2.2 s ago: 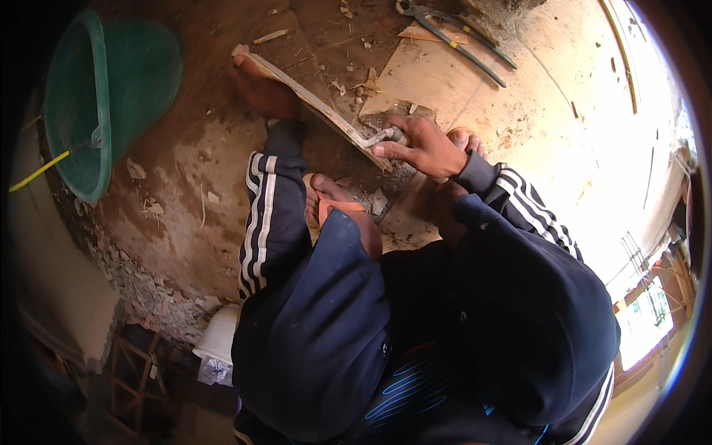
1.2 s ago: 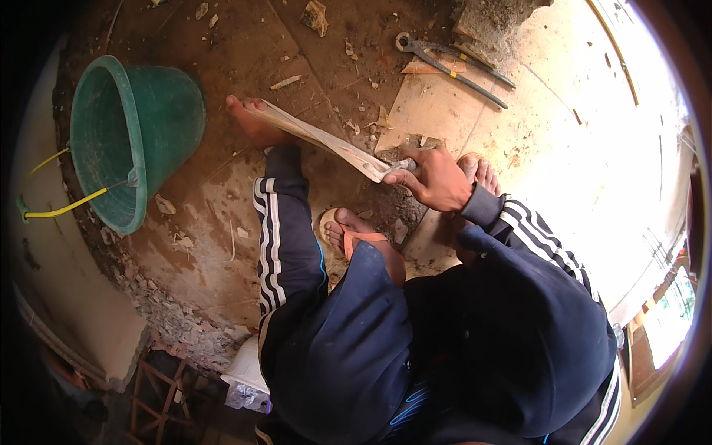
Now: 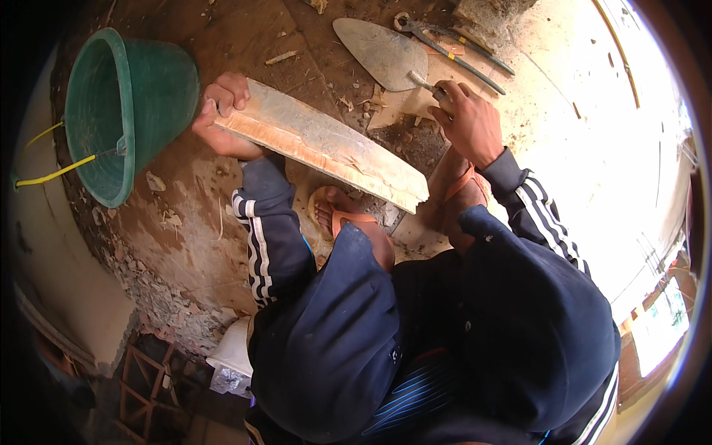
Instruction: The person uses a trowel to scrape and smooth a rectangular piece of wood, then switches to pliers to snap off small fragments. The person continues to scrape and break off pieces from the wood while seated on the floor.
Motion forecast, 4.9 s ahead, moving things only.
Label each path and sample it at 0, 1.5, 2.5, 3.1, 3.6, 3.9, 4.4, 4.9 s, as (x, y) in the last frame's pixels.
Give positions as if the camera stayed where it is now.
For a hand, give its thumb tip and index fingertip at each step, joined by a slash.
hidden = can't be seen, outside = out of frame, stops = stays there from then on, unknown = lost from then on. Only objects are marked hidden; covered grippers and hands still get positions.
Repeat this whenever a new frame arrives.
rectangular beige tile-like board: (323, 142) (346, 120) (319, 131) (319, 133) (325, 123) (324, 133) (356, 130) (341, 111)
pointed trowel with wooden handle: (403, 69) (403, 70) (418, 79) (328, 118) (327, 105) (319, 115) (334, 99) (338, 91)
left hand: (205, 109)/(227, 114) (246, 107)/(234, 67) (234, 94)/(240, 88) (234, 90)/(249, 76) (240, 82)/(253, 75) (243, 80)/(254, 74) (273, 78)/(277, 74) (272, 64)/(274, 60)
right hand: (433, 107)/(442, 87) (383, 158)/(383, 117) (471, 101)/(475, 79) (369, 137)/(378, 128) (370, 121)/(379, 114) (359, 125)/(367, 116) (373, 123)/(371, 98) (377, 114)/(378, 100)

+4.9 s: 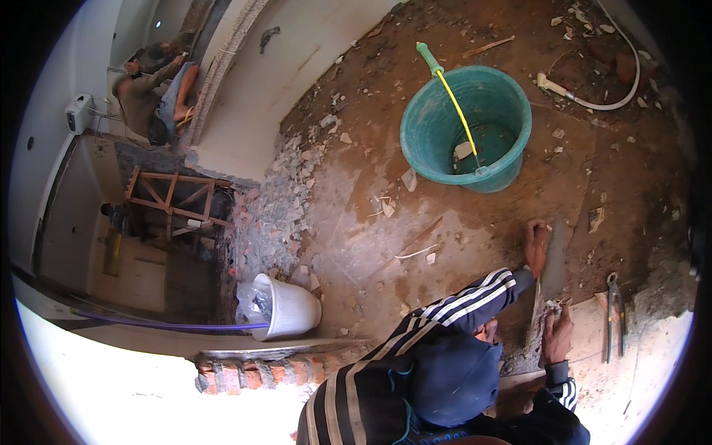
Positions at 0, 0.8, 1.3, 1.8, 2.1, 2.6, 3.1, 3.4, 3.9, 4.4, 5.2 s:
rectangular beige tile-like board: (537, 289) (527, 290) (523, 286) (528, 288) (525, 288) (519, 294) (521, 289) (520, 288) (521, 299) (520, 295) (518, 289)
pointed trowel with wooden handle: (555, 280) (551, 281) (546, 283) (548, 278) (555, 281) (532, 279) (567, 286) (542, 293) (541, 283) (543, 278) (543, 288)
left hand: (541, 224)/(542, 223) (533, 220)/(534, 220) (530, 216)/(530, 216) (537, 224)/(532, 218) (531, 216)/(531, 215) (518, 213)/(523, 210) (520, 215)/(525, 216) stops
right hand: (552, 311)/(558, 305) (545, 310)/(550, 311) (543, 309)/(550, 310) (547, 305)/(554, 305) (549, 306)/(555, 307) (536, 312)/(546, 308) (557, 316)/(559, 320) (541, 318)/(542, 323) (545, 308)/(547, 311) (544, 308)/(550, 314) (543, 310)/(543, 317)

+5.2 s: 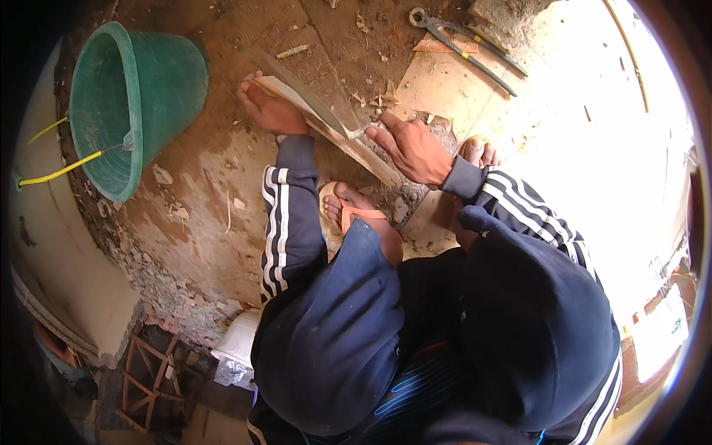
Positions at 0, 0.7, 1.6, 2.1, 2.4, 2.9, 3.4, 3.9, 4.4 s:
rectangular beige tile-like board: (330, 131) (329, 131) (325, 129) (324, 130) (324, 129) (321, 136) (290, 122) (329, 119) (324, 133)
pointed trowel with wooden handle: (332, 120) (335, 132) (348, 120) (344, 138) (348, 129) (358, 117) (367, 113) (385, 91) (398, 78)
left hand: (239, 86)/(259, 73) (241, 84)/(259, 73) (241, 85)/(257, 73) (241, 81)/(257, 69) (240, 83)/(257, 72) (266, 81)/(249, 78) (216, 97)/(182, 98) (273, 90)/(266, 81) (265, 125)/(266, 87)
right hand: (369, 129)/(383, 129) (373, 139)/(386, 136) (388, 145)/(394, 132) (383, 148)/(395, 140) (388, 152)/(400, 145) (394, 146)/(402, 143) (404, 148)/(411, 141) (421, 137)/(432, 118) (425, 133)/(435, 112)

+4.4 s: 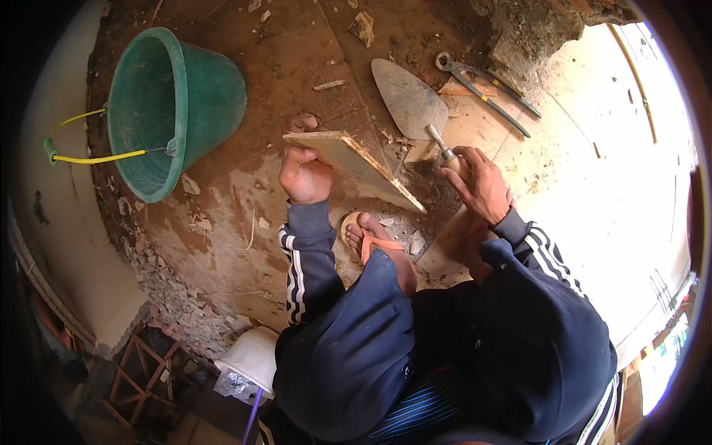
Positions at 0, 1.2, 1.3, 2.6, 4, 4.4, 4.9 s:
rectangular beige tile-like board: (354, 165) (393, 176) (389, 171) (389, 179) (376, 163) (372, 158) (356, 141)
pointed trowel with wooden handle: (423, 118) (427, 107) (427, 107) (393, 123) (398, 101) (404, 87) (386, 100)
left hand: (301, 152)/(304, 116) (356, 146)/(365, 140) (354, 143)/(363, 139) (343, 129)/(339, 133) (386, 172)/(363, 149) (384, 172)/(360, 147) (365, 165)/(365, 151)
right hand: (445, 171)/(455, 151) (448, 145)/(441, 137) (449, 144)/(441, 135) (411, 191)/(415, 165) (415, 178)/(414, 145) (413, 173)/(415, 141) (397, 175)/(395, 149)

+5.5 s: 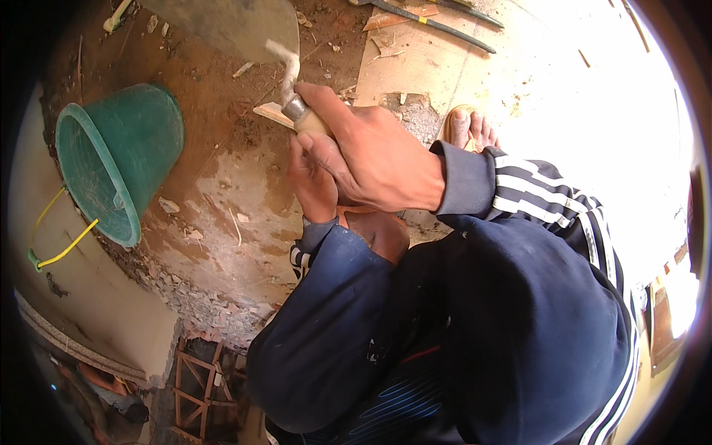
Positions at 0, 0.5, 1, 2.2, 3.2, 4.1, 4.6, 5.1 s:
rectangular beige tile-like board: (276, 115) (298, 125) (337, 143) (280, 119) (273, 124) (283, 130) (291, 132) (292, 120)
pointed trowel with wooden handle: (265, 40) (259, 32) (335, 92) (273, 89) (267, 97) (243, 46) (381, 26) (371, 20)
left hand: (316, 143)/(307, 126) (321, 140)/(302, 125) (320, 134)/(295, 124) (300, 140)/(294, 127) (309, 144)/(296, 124) (317, 147)/(284, 129) (284, 155)/(273, 144) (284, 146)/(275, 144)
right hand: (318, 144)/(313, 101) (327, 127)/(346, 82) (380, 157)/(385, 132) (302, 146)/(325, 121) (301, 149)/(333, 136) (299, 124)/(315, 98) (404, 103)/(418, 106) (397, 106)/(412, 103)

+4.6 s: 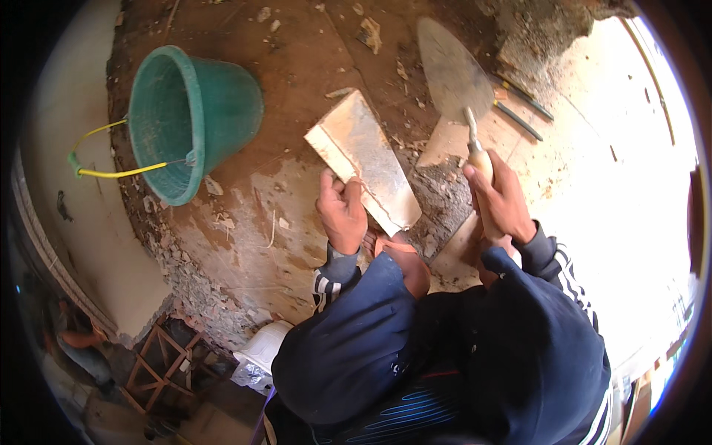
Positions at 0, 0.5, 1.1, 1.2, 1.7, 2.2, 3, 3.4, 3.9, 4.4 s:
rectangular beige tile-like board: (365, 161) (372, 152) (385, 169) (378, 173) (359, 170) (339, 203) (362, 159) (373, 158) stops
pointed trowel with wooden handle: (463, 98) (457, 91) (456, 95) (457, 89) (453, 88) (467, 110) (468, 114) (443, 136) (394, 173) (392, 176)
left hand: (353, 179)/(345, 167) (359, 171)/(351, 167) (356, 183)/(350, 175) (348, 183)/(345, 172) (340, 176)/(324, 153) (327, 213)/(320, 184) (326, 127)/(296, 122) (333, 122)/(309, 118) (331, 135)/(310, 122) (335, 127)/(308, 114)
right hand: (465, 166)/(473, 172) (460, 168)/(469, 168) (463, 182)/(467, 169) (466, 183)/(467, 166) (472, 206)/(472, 168) (488, 174)/(492, 158) (494, 174)/(501, 149) (488, 177)/(475, 159) (436, 192)/(437, 176) (436, 200)/(441, 184)

